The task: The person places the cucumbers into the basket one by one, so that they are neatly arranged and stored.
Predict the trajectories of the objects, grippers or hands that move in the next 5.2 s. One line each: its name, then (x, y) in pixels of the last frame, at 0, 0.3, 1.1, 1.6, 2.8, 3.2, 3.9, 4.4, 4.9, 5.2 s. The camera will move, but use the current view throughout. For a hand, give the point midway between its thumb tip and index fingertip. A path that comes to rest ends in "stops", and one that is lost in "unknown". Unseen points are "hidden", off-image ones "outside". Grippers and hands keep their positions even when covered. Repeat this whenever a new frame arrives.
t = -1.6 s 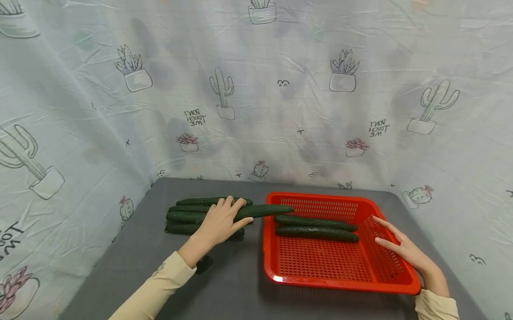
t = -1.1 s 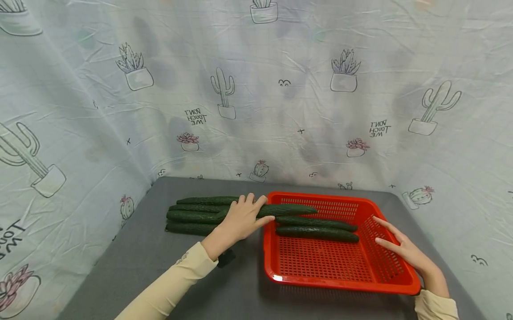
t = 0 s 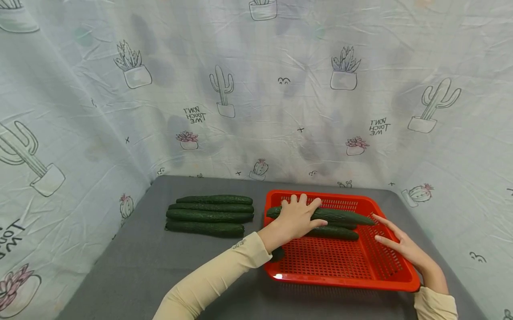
dark green cucumber: (321, 215) (328, 218) (327, 226) (325, 234) (320, 240) stops
left hand: (323, 214) (332, 216) (334, 226) (331, 235) (324, 240) (323, 238) (328, 219) (328, 213) (316, 215) (305, 219)

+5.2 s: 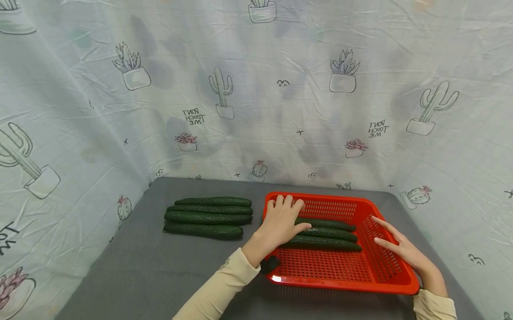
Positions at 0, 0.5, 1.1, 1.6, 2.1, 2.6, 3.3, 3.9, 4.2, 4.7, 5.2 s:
dark green cucumber: (204, 230) (204, 230) (204, 230) (204, 230) (204, 230) (204, 230) (203, 233) (206, 228) (209, 221) (214, 211) (228, 210)
left hand: (304, 221) (287, 224) (266, 226) (242, 233) (218, 234) (205, 233) (205, 234) (209, 230) (210, 224) (218, 214) (233, 213)

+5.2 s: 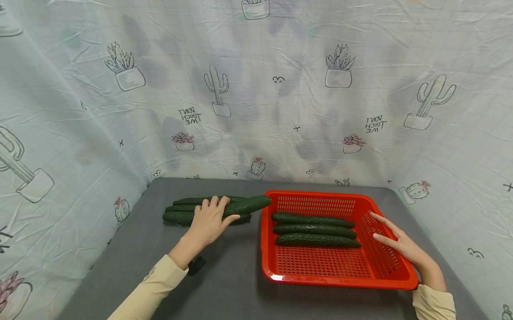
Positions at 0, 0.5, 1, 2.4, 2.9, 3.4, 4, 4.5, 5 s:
dark green cucumber: (225, 210) (242, 207) (262, 207) (316, 217) (324, 226) (325, 226) (327, 235) (325, 238) (323, 248)
left hand: (231, 212) (249, 209) (269, 211) (324, 218) (331, 227) (334, 229) (337, 237) (334, 243) (331, 248)

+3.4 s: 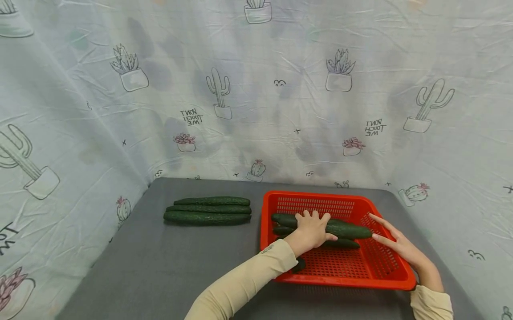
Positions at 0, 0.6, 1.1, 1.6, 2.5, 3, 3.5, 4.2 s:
dark green cucumber: (324, 228) (326, 236) (325, 240) (322, 249) (320, 251) stops
left hand: (333, 230) (336, 239) (333, 244) (330, 249) (332, 243) (335, 232) (328, 223) (293, 208)

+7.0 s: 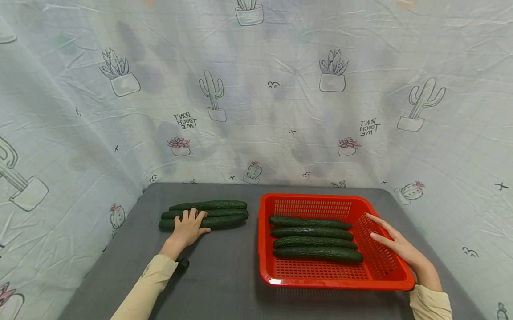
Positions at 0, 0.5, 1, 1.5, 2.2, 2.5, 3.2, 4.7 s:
dark green cucumber: (203, 223) (203, 227) (205, 228) (204, 226) (217, 215) (227, 212) (251, 212) (304, 224)
left hand: (205, 225) (204, 230) (208, 229) (207, 227) (220, 216) (231, 214) (254, 214) (308, 225)

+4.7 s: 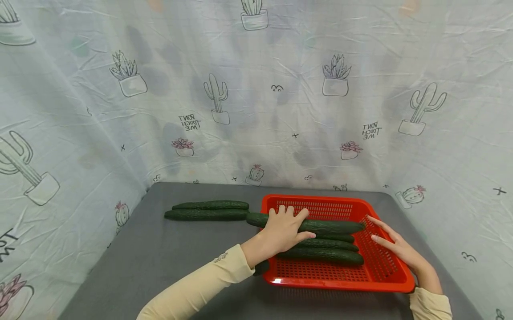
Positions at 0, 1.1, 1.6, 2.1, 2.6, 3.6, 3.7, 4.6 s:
dark green cucumber: (305, 226) (328, 246) (334, 255) (335, 262) (335, 261) (325, 259) (324, 260) (324, 270)
left hand: (310, 227) (335, 250) (340, 259) (343, 266) (343, 264) (329, 265) (329, 267) (329, 259)

